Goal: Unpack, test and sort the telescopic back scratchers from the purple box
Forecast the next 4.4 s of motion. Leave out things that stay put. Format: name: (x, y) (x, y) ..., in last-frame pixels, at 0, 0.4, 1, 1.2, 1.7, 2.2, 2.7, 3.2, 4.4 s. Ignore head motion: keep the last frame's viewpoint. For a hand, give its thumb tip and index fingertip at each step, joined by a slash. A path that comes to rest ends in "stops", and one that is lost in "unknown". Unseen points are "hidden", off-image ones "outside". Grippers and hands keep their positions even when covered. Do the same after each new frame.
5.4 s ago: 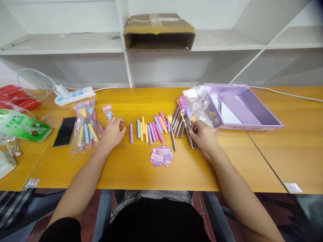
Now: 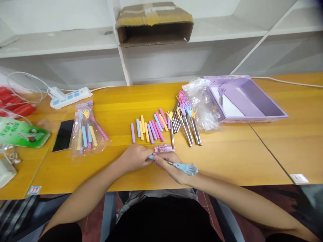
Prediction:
blue claw telescopic back scratcher: (177, 165) (180, 169) (263, 135) (203, 121) (192, 126) (195, 126) stops
blue handle sleeve: (151, 157) (153, 156) (129, 124) (128, 124) (128, 127) stops
yellow claw telescopic back scratcher: (88, 121) (88, 121) (88, 121) (88, 121) (88, 121) (88, 117) (133, 142) (149, 168) (173, 161)
yellow handle sleeve: (93, 136) (93, 136) (93, 136) (93, 136) (93, 136) (104, 147) (118, 163) (122, 186) (160, 182)
clear plastic wrapper: (91, 130) (91, 130) (91, 130) (91, 130) (91, 130) (96, 143) (127, 154) (140, 175) (174, 155)
purple paper label card: hidden hidden hidden hidden (84, 106) (84, 107) (147, 113) (169, 148) (163, 151)
left hand: (154, 158)/(148, 160) (154, 151)/(145, 156) (127, 126)/(124, 125) (129, 128)/(125, 126) (116, 124)/(116, 121) (95, 121)/(84, 115) (137, 143)/(140, 119) (151, 178)/(164, 150) (170, 181)/(174, 179)
right hand: (154, 156)/(162, 168) (157, 157)/(161, 169) (231, 132)/(240, 145) (197, 122)/(206, 126) (192, 123)/(195, 126) (196, 121)/(198, 126) (172, 142)/(162, 132) (173, 144)/(170, 144) unknown

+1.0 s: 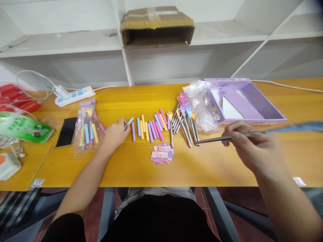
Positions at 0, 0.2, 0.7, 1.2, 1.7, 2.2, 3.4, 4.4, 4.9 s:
blue claw telescopic back scratcher: (255, 134) (200, 121) (191, 126) stops
yellow claw telescopic back scratcher: (91, 118) (91, 118) (91, 118) (90, 115) (132, 139) (147, 164) (170, 158) (163, 154) (168, 160)
yellow handle sleeve: (95, 133) (95, 133) (95, 133) (105, 144) (118, 159) (121, 182) (158, 178) (158, 171) (157, 173)
clear plastic wrapper: (94, 128) (94, 128) (94, 128) (97, 140) (126, 151) (139, 171) (172, 153) (206, 104) (205, 107)
purple paper label card: hidden hidden (87, 104) (87, 105) (147, 112) (167, 146) (162, 150) stops
left hand: (128, 125)/(125, 124) (129, 126)/(125, 125) (117, 122)/(117, 120) (97, 119)/(86, 113) (137, 141)/(140, 118) (149, 174)/(163, 149) (167, 177)/(171, 176) (160, 175)/(164, 178) (163, 176)/(161, 181)
right hand: (226, 132)/(235, 145) (196, 122)/(204, 126) (191, 123)/(194, 126) (195, 121)/(197, 126) (171, 141)/(161, 131) (171, 142)/(168, 143) unknown

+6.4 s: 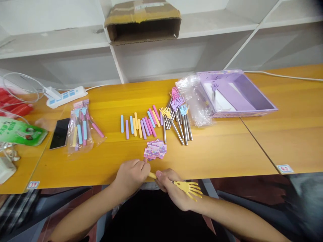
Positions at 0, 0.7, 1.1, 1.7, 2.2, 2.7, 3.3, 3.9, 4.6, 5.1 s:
yellow claw telescopic back scratcher: (177, 184) (180, 199) (176, 205) (169, 215) (169, 228) (177, 230) (173, 216) (233, 129) (187, 122) (186, 123)
yellow handle sleeve: (152, 175) (151, 183) (149, 181) (146, 183) (146, 186) (150, 183) (137, 166) (106, 122) (121, 128) (119, 129)
clear plastic wrapper: hidden hidden hidden hidden hidden hidden hidden (78, 130) (78, 130) (79, 143)
left hand: (146, 161)/(143, 173) (143, 165)/(140, 178) (148, 173)/(144, 181) (152, 171)/(142, 177) (151, 170)/(140, 176) (156, 167)/(144, 171) (139, 152)/(129, 159) (105, 129)/(103, 123) (119, 132)/(119, 125) (85, 119)/(73, 116)
right hand: (157, 171)/(168, 188) (161, 186)/(173, 198) (158, 199)/(157, 199) (139, 208)/(162, 207) (139, 211)/(163, 218) (146, 213)/(170, 222) (158, 240)/outside (207, 138)/(206, 140) (187, 124)/(189, 123) (193, 132)/(192, 132)

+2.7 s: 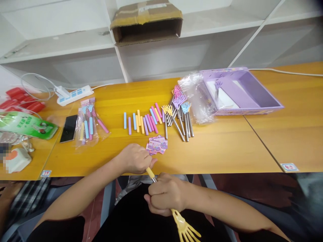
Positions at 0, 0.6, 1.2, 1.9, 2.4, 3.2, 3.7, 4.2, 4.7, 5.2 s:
yellow claw telescopic back scratcher: (172, 208) (169, 198) (225, 120) (187, 119) stops
yellow handle sleeve: (150, 173) (139, 158) (111, 118) (124, 124) stops
blue claw telescopic back scratcher: (85, 116) (85, 116) (85, 116) (85, 116) (86, 118) (88, 120) (143, 164) (133, 171) (161, 162) (153, 174)
blue handle sleeve: (86, 130) (86, 130) (86, 130) (86, 130) (86, 134) (87, 143) (126, 192) (120, 194) (153, 180) (144, 195)
clear plastic wrapper: hidden hidden (85, 125) (85, 125) (86, 138) (86, 133) (131, 182) (128, 179) (166, 141) (202, 87)
pink paper label card: hidden hidden hidden (83, 103) (84, 104) (89, 98) (156, 140) (158, 142) stops
left hand: (156, 159)/(145, 163) (141, 146)/(132, 151) (109, 124)/(108, 119) (122, 127)/(122, 121) (92, 115)/(81, 112) (92, 119)/(88, 105) (150, 166)/(154, 142) (141, 173)/(143, 165) (161, 173)/(165, 169) (158, 176)/(162, 175)
right hand: (146, 198)/(167, 207) (155, 221)/(182, 226) (206, 133)/(206, 135) (189, 122)/(191, 120) (194, 128)/(193, 128) (183, 137)/(179, 132) (161, 146)/(156, 136) (163, 138)/(165, 141) (175, 126)/(173, 134) (213, 82)/(212, 87)

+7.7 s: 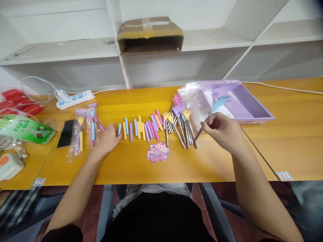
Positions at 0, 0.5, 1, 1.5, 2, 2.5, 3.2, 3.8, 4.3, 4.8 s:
blue claw telescopic back scratcher: (209, 118) (185, 124) (187, 126) stops
blue claw telescopic back scratcher: (92, 119) (92, 119) (92, 119) (91, 118) (140, 156) (149, 178) (143, 180) (141, 182) (153, 173) (170, 161)
blue handle sleeve: (93, 132) (93, 132) (93, 132) (89, 138) (126, 179) (125, 199) (127, 200) (136, 200) (144, 200) (163, 176)
clear plastic wrapper: (93, 126) (93, 126) (93, 126) (89, 132) (133, 170) (153, 176) (157, 170) (157, 171) (155, 163) (174, 137)
purple paper label card: (92, 106) (92, 106) (92, 106) (91, 104) (152, 133) (163, 155) (163, 159) (173, 153) (166, 153) (160, 152)
left hand: (121, 132)/(117, 126) (96, 130)/(96, 123) (97, 123)/(83, 123) (94, 123)/(86, 117) (142, 166)/(145, 140) (147, 191)/(158, 160) (148, 175)/(158, 164) (144, 181)/(154, 166) (158, 167)/(159, 168) (168, 183)/(167, 184)
right hand: (198, 123)/(209, 126) (187, 127)/(190, 128) (193, 136)/(195, 140) (191, 139)/(193, 144) (164, 161)/(157, 145) (170, 150)/(166, 152) (165, 162)/(166, 159) (174, 148)/(174, 153) (166, 143)/(161, 145) (186, 125)/(186, 126)

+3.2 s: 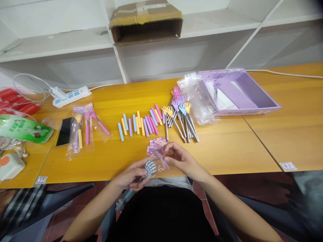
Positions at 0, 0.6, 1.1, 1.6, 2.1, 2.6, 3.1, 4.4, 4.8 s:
blue claw telescopic back scratcher: (142, 176) (140, 178) (152, 169) (170, 156) (163, 150) (184, 171) (180, 180) (203, 116) (187, 116)
blue handle sleeve: (126, 196) (135, 196) (143, 196) (163, 171) (157, 164) (158, 169) (158, 175) (109, 126) (120, 128)
clear plastic wrapper: (155, 166) (155, 167) (153, 159) (172, 132) (186, 111) (196, 95) stops
purple paper label card: (163, 155) (172, 148) (165, 148) (159, 148) stops
left hand: (147, 171)/(158, 159) (143, 177)/(153, 162) (157, 163)/(158, 163) (167, 179)/(166, 179) (156, 167)/(159, 174) (162, 168)/(159, 173) (158, 168)/(149, 175) (109, 130)/(104, 126) (113, 129)/(113, 129)
right hand: (164, 158)/(166, 154) (173, 143)/(173, 148) (164, 138)/(159, 141) (185, 118)/(185, 120) unknown

